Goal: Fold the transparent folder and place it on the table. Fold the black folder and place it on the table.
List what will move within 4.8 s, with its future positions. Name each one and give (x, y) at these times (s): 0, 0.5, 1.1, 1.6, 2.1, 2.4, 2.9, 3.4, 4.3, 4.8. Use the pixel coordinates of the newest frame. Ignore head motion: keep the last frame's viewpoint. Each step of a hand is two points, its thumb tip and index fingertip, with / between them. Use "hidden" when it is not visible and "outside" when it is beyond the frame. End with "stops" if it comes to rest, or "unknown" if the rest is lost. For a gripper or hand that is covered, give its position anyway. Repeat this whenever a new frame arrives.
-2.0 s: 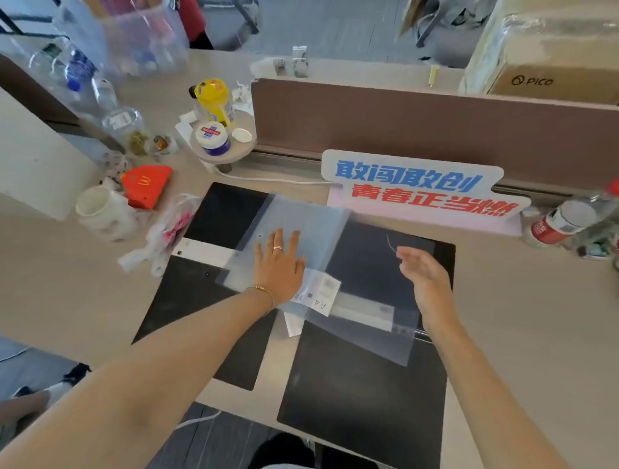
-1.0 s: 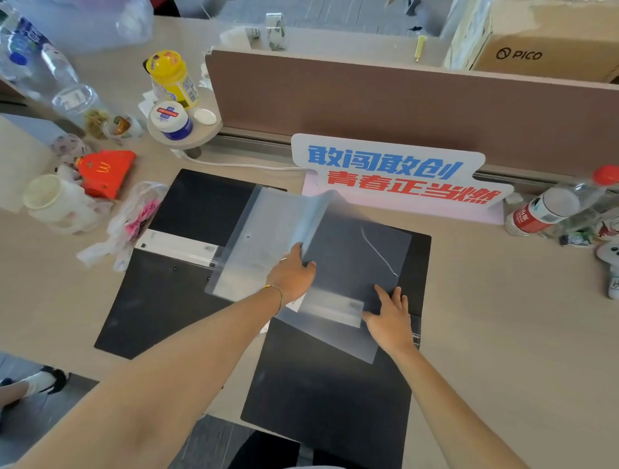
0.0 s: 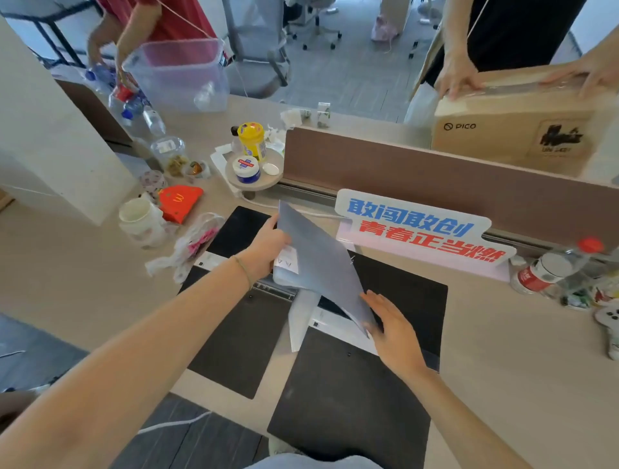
transparent folder: (321, 263) (321, 274) (325, 268) (351, 287) (449, 347) (539, 378) (561, 419) (556, 416) (562, 417) (562, 417)
left hand: (300, 235)/(296, 217) (277, 262)/(284, 261) (260, 220)/(290, 226) (327, 243)/(317, 225) (414, 282)/(409, 267) (514, 355)/(478, 293) (521, 403)/(503, 341) (526, 391)/(508, 347) (382, 334)/(367, 302) (331, 324)/(322, 305)
right hand: (364, 326)/(363, 294) (383, 295)/(378, 277) (391, 255)/(387, 252) (440, 280)/(425, 283) (512, 375)/(524, 362) (609, 395)/outside (615, 429)/outside (604, 433)/outside (473, 367)/(481, 336) (432, 383)/(440, 356)

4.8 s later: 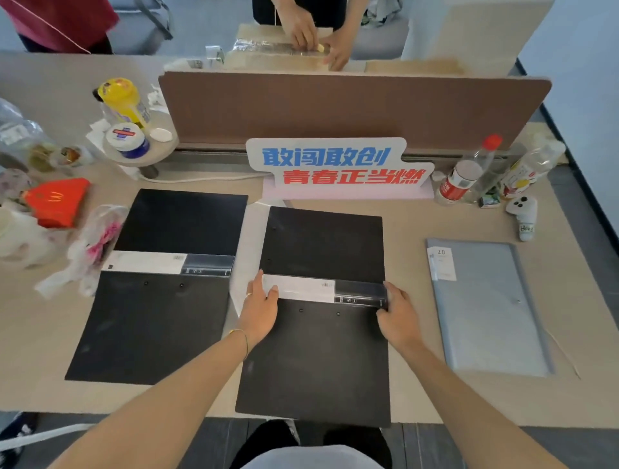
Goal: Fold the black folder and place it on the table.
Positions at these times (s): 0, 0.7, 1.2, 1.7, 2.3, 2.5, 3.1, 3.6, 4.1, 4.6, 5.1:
black folder with white spine label: (324, 292) (329, 273) (343, 276) (332, 264) (327, 270) (329, 273) (342, 246) (387, 264) (487, 296) (492, 306) (489, 306)
left hand: (274, 287)/(262, 271) (268, 259)/(260, 242) (296, 244)/(284, 221) (311, 231)/(254, 227) (319, 222)/(274, 209) (311, 227)/(270, 210) (286, 228)/(268, 185) (358, 237)/(316, 199) (465, 266)/(432, 227) (464, 292)/(450, 253) (468, 288)/(453, 257)
right hand: (382, 311)/(385, 284) (395, 282)/(398, 249) (384, 255)/(395, 228) (381, 238)/(396, 226) (366, 248)/(384, 239) (375, 231)/(382, 233) (373, 215)/(381, 191) (417, 231)/(439, 196) (513, 273)/(533, 253) (521, 299)/(523, 278) (518, 299)/(524, 277)

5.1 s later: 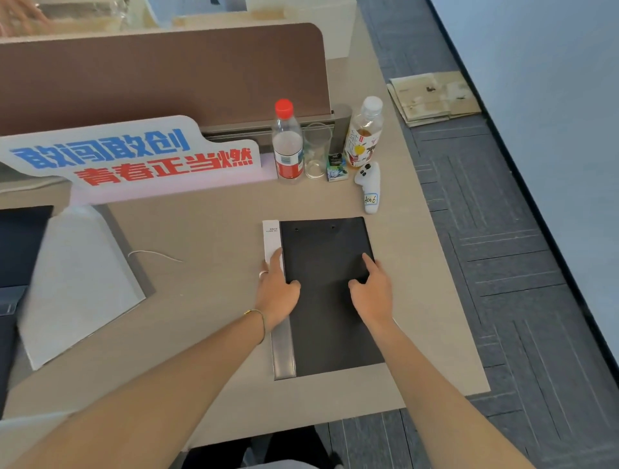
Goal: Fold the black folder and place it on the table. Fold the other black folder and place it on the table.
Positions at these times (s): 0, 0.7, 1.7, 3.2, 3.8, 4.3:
black folder with white spine label: (321, 295) (320, 269) stops
black folder with white spine label: (14, 271) (14, 271) (14, 271) (28, 295) (29, 301) (7, 314)
left hand: (293, 280)/(281, 247) (196, 276)/(191, 238) outside outside outside outside
right hand: (353, 282)/(364, 255) (254, 257)/(250, 222) (10, 310)/outside outside outside outside

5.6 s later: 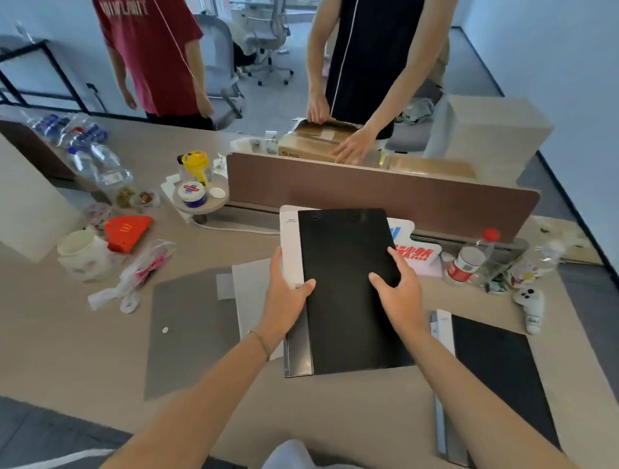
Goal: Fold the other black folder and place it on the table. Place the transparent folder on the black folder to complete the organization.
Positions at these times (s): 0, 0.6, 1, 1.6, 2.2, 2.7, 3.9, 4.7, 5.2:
black folder with white spine label: (343, 290) (479, 365) (493, 402) (487, 402) (490, 396) (491, 375) stops
transparent folder: (227, 314) (227, 314) (227, 314) (227, 314) (227, 314) (227, 314) (254, 325) (273, 311) (279, 308)
left hand: (314, 280)/(285, 247) (452, 339)/(430, 309) (456, 380)/(459, 352) (461, 369)/(441, 350) (462, 358)/(440, 344) (422, 331)/(407, 307) (189, 335)/(177, 328) (217, 299)/(208, 293) (275, 297)/(274, 278)
right hand: (371, 275)/(389, 249) (510, 354)/(541, 343) (549, 407)/(541, 388) (542, 408)/(541, 389) (535, 397)/(539, 378) (460, 353)/(462, 324) (313, 324)/(315, 304) (307, 328)/(312, 308) (322, 304)/(327, 299)

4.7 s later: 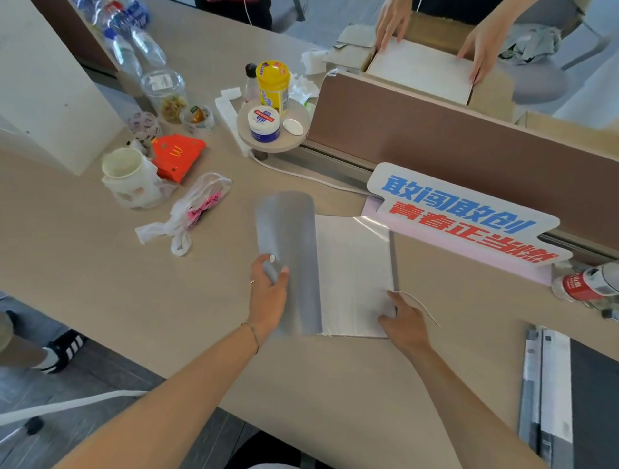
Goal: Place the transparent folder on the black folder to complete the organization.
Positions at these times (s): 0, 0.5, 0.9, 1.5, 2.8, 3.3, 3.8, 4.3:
black folder with white spine label: (585, 401) (585, 401) (585, 401) (585, 401) (585, 401) (585, 401) outside outside
transparent folder: (327, 276) (339, 276) (339, 278) (346, 263) (579, 423) (550, 422) (550, 420) (563, 414)
left hand: (285, 269)/(274, 258) (362, 286)/(361, 259) (390, 308)/(370, 275) (333, 274)/(323, 256) (581, 415)/(571, 389) (565, 415)/(542, 382) (598, 404)/(554, 385) (611, 425)/(592, 387)
right hand: (382, 320)/(386, 294) (406, 297)/(409, 288) (395, 281)/(386, 284) (388, 274)/(384, 261) outside outside outside outside

